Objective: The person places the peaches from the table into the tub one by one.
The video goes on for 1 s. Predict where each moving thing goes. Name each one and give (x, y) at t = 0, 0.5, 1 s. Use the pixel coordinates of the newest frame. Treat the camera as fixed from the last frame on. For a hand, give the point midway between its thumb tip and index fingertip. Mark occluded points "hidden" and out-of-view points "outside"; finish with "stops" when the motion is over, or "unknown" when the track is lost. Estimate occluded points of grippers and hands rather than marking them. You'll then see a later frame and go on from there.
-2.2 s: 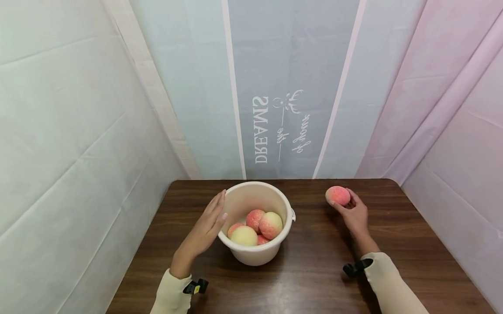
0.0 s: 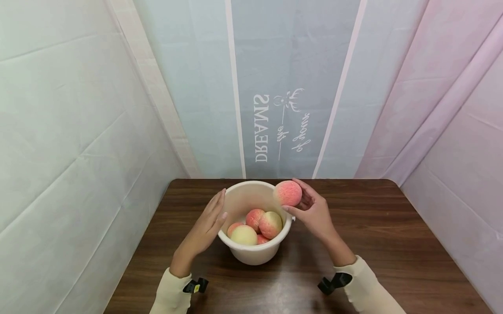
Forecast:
pink and yellow peach: (288, 194) (278, 198) (258, 210)
right hand: (293, 194) (282, 198) (279, 201)

